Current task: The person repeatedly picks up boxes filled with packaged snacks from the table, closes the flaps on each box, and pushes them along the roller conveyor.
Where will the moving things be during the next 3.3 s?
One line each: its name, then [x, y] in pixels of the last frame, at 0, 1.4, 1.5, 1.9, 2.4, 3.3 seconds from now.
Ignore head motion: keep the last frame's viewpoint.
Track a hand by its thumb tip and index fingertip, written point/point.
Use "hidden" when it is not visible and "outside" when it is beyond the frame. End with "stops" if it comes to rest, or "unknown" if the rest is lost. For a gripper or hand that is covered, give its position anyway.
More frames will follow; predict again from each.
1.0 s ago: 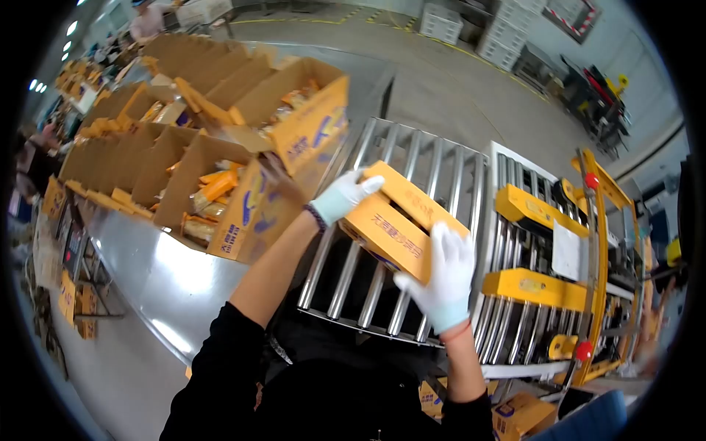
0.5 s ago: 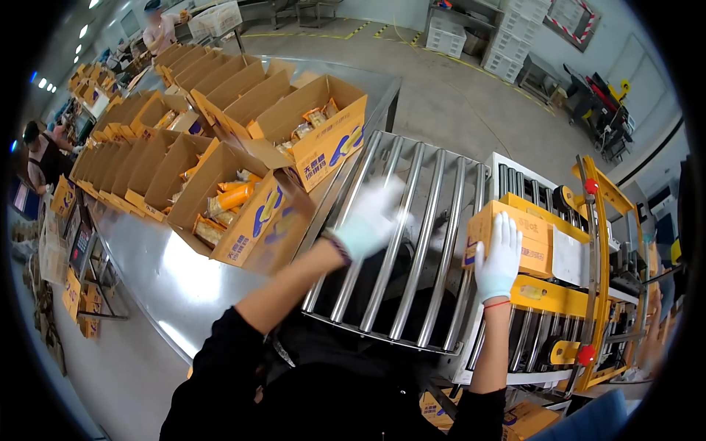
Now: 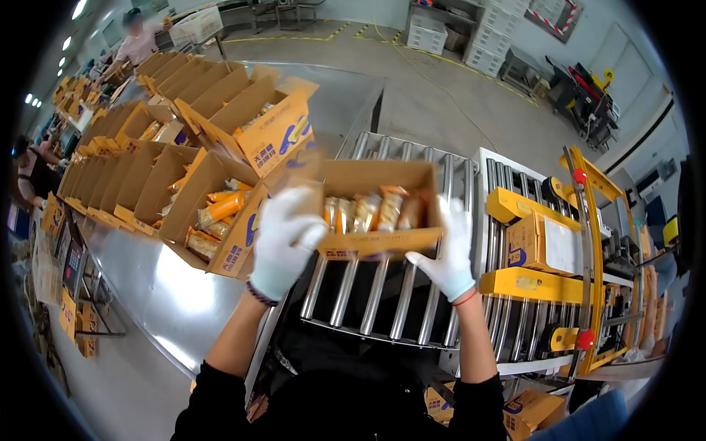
orange cardboard snack box: [377, 209] [514, 247] [512, 255] [512, 255] hidden hidden
orange cardboard snack box: [217, 214] [219, 216] [238, 218] [365, 226] [380, 235] [529, 243]
orange cardboard snack box: [261, 125] [261, 125] [261, 125] [261, 125] [261, 125] [323, 176]
left hand: [319, 225]/[317, 207] [263, 236]/[254, 225] [285, 245]/[282, 236] [350, 230]/[334, 229] [357, 205]/[356, 196] [298, 220]/[297, 216]
right hand: [410, 255]/[440, 201] [478, 244]/[485, 212] [426, 252]/[456, 208] [380, 291]/[374, 266] [398, 290]/[411, 241] [398, 251]/[431, 216]

